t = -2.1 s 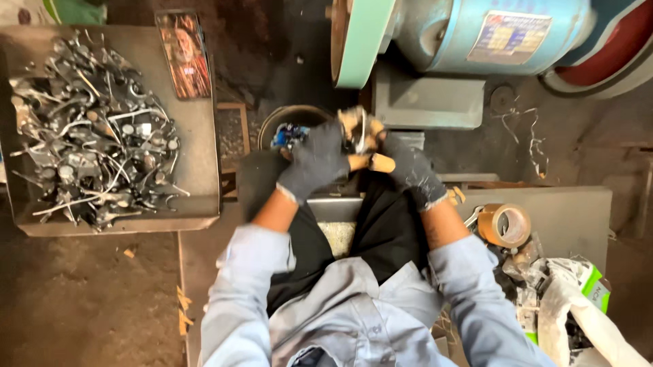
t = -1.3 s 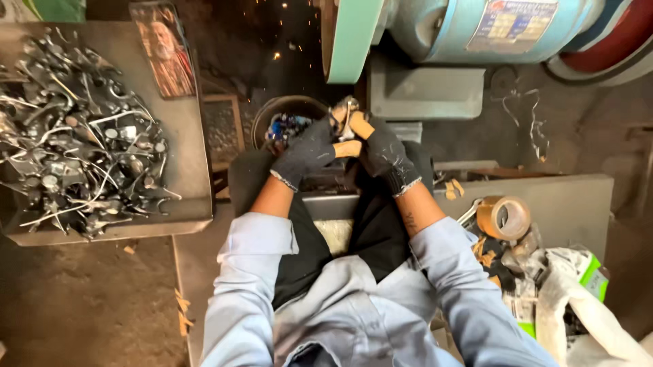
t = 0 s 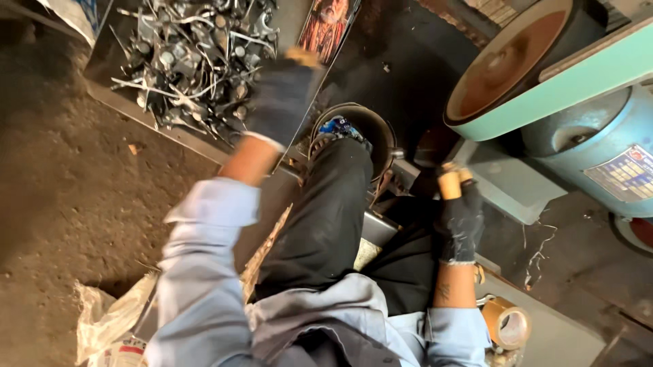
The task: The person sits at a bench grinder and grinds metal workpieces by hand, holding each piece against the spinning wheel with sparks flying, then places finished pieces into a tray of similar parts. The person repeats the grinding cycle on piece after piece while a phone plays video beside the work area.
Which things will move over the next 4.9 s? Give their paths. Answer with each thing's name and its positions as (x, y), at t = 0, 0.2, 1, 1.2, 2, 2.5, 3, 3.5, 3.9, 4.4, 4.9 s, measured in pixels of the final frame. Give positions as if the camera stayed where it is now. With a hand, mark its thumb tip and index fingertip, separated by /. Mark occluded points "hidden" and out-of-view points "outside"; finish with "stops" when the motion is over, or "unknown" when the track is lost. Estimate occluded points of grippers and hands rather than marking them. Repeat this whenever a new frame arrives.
forked metal workpiece: hidden hidden (434, 153) (430, 134) (445, 139) (439, 168) (444, 142) (449, 141) (449, 142) (447, 143) (458, 154)
left hand: (319, 85)/(320, 77) (277, 78)/(281, 75) (430, 163)/(420, 158) (431, 147)/(426, 136) (447, 142)/(444, 141) (428, 176)/(424, 166) (429, 150)/(428, 145) (449, 149)/(445, 139) (434, 155)/(441, 148) (442, 144)/(443, 139) (456, 159)/(455, 150)
right hand: (445, 177)/(447, 167) (380, 190)/(380, 180) (440, 158)/(422, 152) (440, 132)/(424, 129) (454, 146)/(443, 143) (439, 168)/(457, 155) (441, 144)/(436, 145) (458, 145)/(441, 134) (443, 141)/(439, 138) (452, 148)/(445, 144) (466, 171)/(466, 161)

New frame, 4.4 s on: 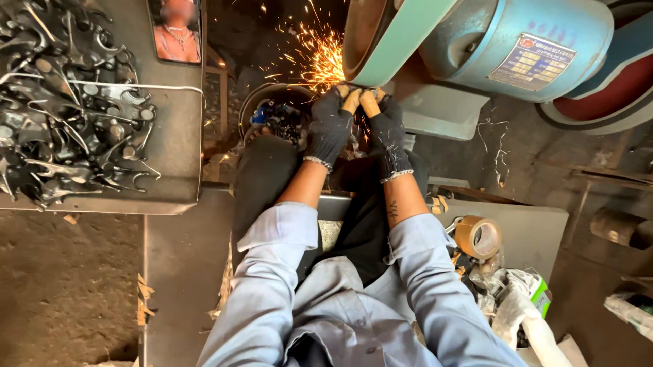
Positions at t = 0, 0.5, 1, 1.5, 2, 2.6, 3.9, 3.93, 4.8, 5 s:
forked metal workpiece: (360, 91) (373, 98) (368, 118) (357, 115) (353, 119) (357, 101) (371, 98) (369, 98) hidden hidden
left hand: (355, 94)/(355, 88) (373, 104)/(370, 96) (369, 148)/(374, 120) (355, 117)/(362, 107) (346, 141)/(345, 113) (361, 114)/(369, 115) (376, 109)/(368, 107) (378, 110)/(371, 108) (201, 108)/(194, 95) (322, 140)/(314, 116)
right hand: (366, 95)/(359, 93) (387, 112)/(385, 102) (367, 145)/(363, 110) (365, 123)/(357, 107) (343, 142)/(350, 112) (347, 120)/(350, 95) (389, 99)/(380, 99) (391, 97)/(382, 97) (303, 167)/(304, 152) (317, 148)/(325, 117)

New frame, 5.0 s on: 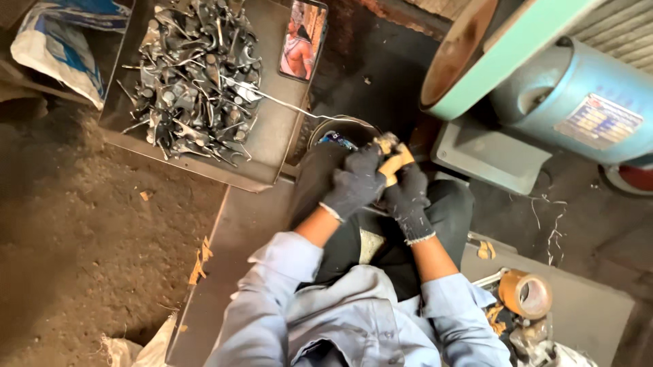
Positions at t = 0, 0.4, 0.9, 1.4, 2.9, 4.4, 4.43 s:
forked metal workpiece: (388, 146) (414, 160) (395, 168) (376, 180) (411, 125) (423, 151) (425, 153)
left hand: (391, 160)/(388, 139) (414, 173)/(406, 180) (297, 97)/(297, 83) (284, 67)/(287, 56) (412, 138)/(405, 129) (425, 164)/(422, 143) (422, 167)/(420, 148)
right hand: (384, 166)/(396, 143) (424, 172)/(416, 156) (407, 167)/(394, 160) (385, 179)/(376, 174) (418, 122)/(406, 124) (434, 158)/(445, 143) (431, 160)/(442, 146)

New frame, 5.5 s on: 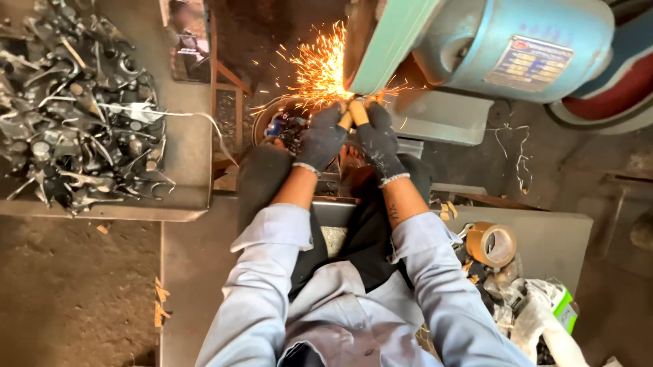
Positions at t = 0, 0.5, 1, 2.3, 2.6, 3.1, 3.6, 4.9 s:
forked metal workpiece: (359, 100) (354, 97) (362, 100) (372, 133) (354, 114) (357, 134) (366, 147) (362, 93)
left hand: (350, 114)/(347, 108) (355, 111)/(347, 101) (352, 112)/(358, 103) (369, 159)/(367, 122) (354, 112)/(364, 108) (347, 166)/(343, 137) (368, 179)/(372, 147) (361, 98)/(357, 105)
right hand: (355, 104)/(353, 107) (369, 100)/(353, 92) (355, 104)/(355, 104) (363, 155)/(367, 121) (357, 115)/(346, 104) (347, 159)/(358, 124) (368, 177)/(361, 143) (368, 94)/(362, 97)

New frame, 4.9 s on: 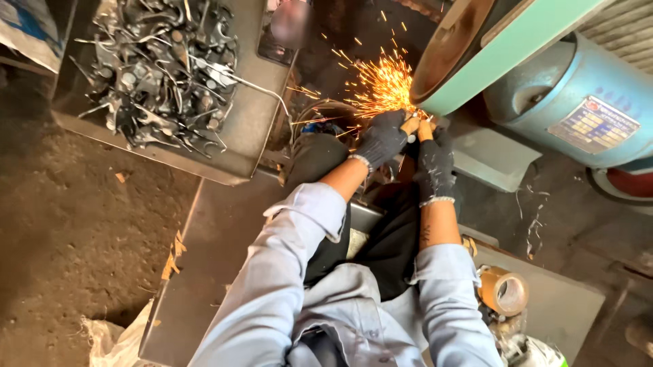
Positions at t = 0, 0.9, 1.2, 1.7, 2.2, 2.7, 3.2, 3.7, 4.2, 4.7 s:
forked metal workpiece: hidden hidden hidden hidden (382, 172) (396, 172) (396, 119) (407, 119) (428, 122) (423, 120)
left hand: (417, 121)/(409, 126) (398, 131)/(395, 108) (255, 38)/(250, 35) (237, 50)/(238, 40) (379, 185)/(369, 173) (389, 186)/(386, 195) (401, 131)/(389, 124) (403, 118)/(404, 122) (424, 122)/(420, 126) (412, 119)/(408, 116)
right hand: (425, 119)/(417, 120) (450, 140)/(451, 128) (376, 161)/(377, 151) (351, 191)/(360, 177) (402, 169)/(395, 158) (410, 175)/(399, 160) (408, 121)/(393, 116) (416, 123)/(410, 122) (432, 127)/(426, 126) (426, 120)/(420, 116)

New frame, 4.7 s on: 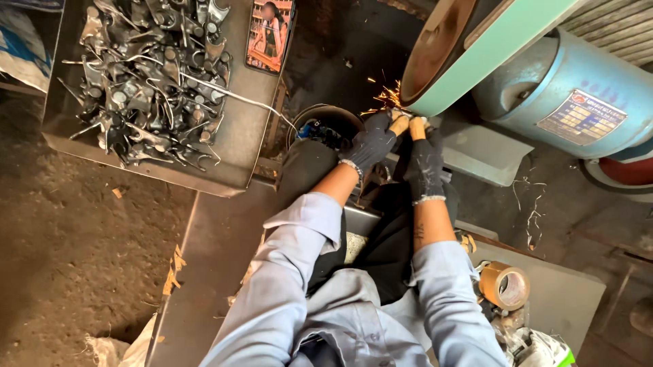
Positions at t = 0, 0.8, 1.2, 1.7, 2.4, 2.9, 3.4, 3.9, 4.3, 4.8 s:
forked metal workpiece: (414, 119) (413, 133) (400, 121) (399, 122) (411, 124) (405, 121) (418, 125) (405, 153) (415, 141) (416, 146)
left hand: (403, 119)/(399, 117) (404, 147)/(406, 138) (391, 136)/(390, 126) (392, 137)/(387, 130) (401, 142)/(407, 138) (397, 124)/(398, 119) (414, 131)/(417, 124) (402, 172)/(409, 132) (414, 167)/(423, 149) (411, 182)/(427, 150)
right hand: (416, 119)/(411, 116) (412, 136)/(409, 124) (400, 123)/(396, 126) (408, 125)/(399, 124) (402, 126)/(400, 129) (408, 126)/(403, 126) (427, 131)/(420, 128) (397, 163)/(407, 149) (407, 162)/(410, 131) (408, 154)/(414, 127)

